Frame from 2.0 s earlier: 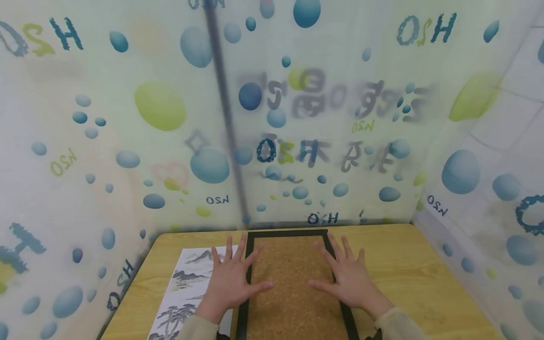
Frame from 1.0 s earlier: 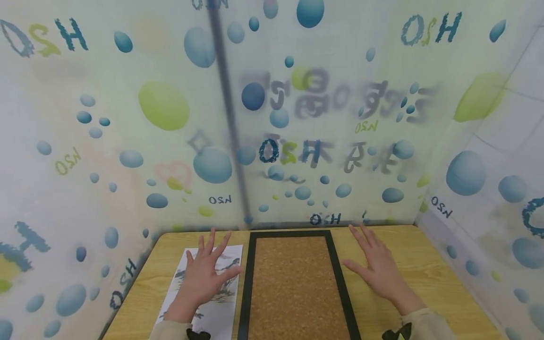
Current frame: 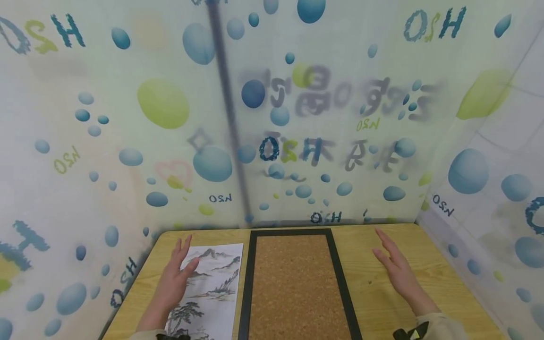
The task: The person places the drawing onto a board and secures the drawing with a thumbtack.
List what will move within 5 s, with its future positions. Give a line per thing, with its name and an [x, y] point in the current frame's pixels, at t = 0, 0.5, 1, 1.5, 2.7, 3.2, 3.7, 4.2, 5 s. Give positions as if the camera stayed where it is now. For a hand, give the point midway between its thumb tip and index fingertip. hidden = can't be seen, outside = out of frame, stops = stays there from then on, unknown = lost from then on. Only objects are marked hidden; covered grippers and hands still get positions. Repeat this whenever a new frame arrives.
ink landscape drawing on white paper: [204, 290] [204, 290] [204, 290] [204, 290] [205, 291] [204, 293] [200, 287] [195, 283] [195, 274]
small metal thumbtack: [371, 281] [371, 281] [371, 281] [371, 281] [367, 281] [369, 277] [366, 272] [367, 268] [364, 261]
left hand: [190, 247] [163, 253] [161, 261] [168, 281] [170, 293] [167, 294] [162, 289] [158, 281] [157, 268]
right hand: [372, 239] [380, 245] [376, 252] [365, 268] [364, 279] [365, 274] [363, 270] [363, 266] [361, 258]

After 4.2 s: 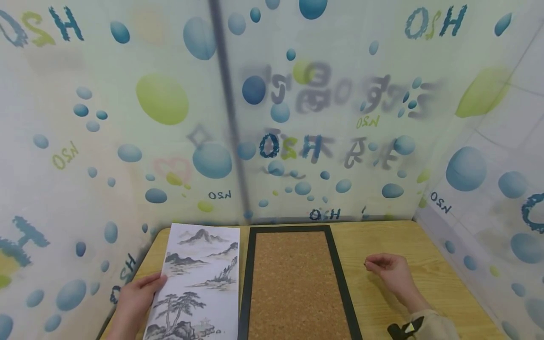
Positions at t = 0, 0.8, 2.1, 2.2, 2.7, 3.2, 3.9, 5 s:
ink landscape drawing on white paper: [197, 279] [197, 269] [240, 262] [243, 262] [265, 268] [280, 270] [294, 278] [297, 285]
small metal thumbtack: [366, 264] [363, 257] [345, 240] [343, 239] [336, 234] [330, 230] [323, 228] [308, 234]
left hand: [158, 277] [157, 265] [203, 255] [207, 255] [227, 261] [243, 263] [255, 269] [259, 275]
right hand: [362, 262] [360, 255] [341, 237] [340, 237] [333, 232] [328, 229] [320, 225] [305, 232]

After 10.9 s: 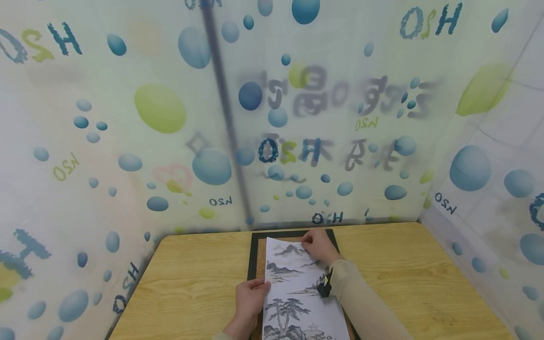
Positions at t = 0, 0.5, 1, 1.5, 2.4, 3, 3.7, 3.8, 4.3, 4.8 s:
right hand: [297, 243] [296, 245] [297, 245] [297, 245] [300, 254] [297, 248] stops

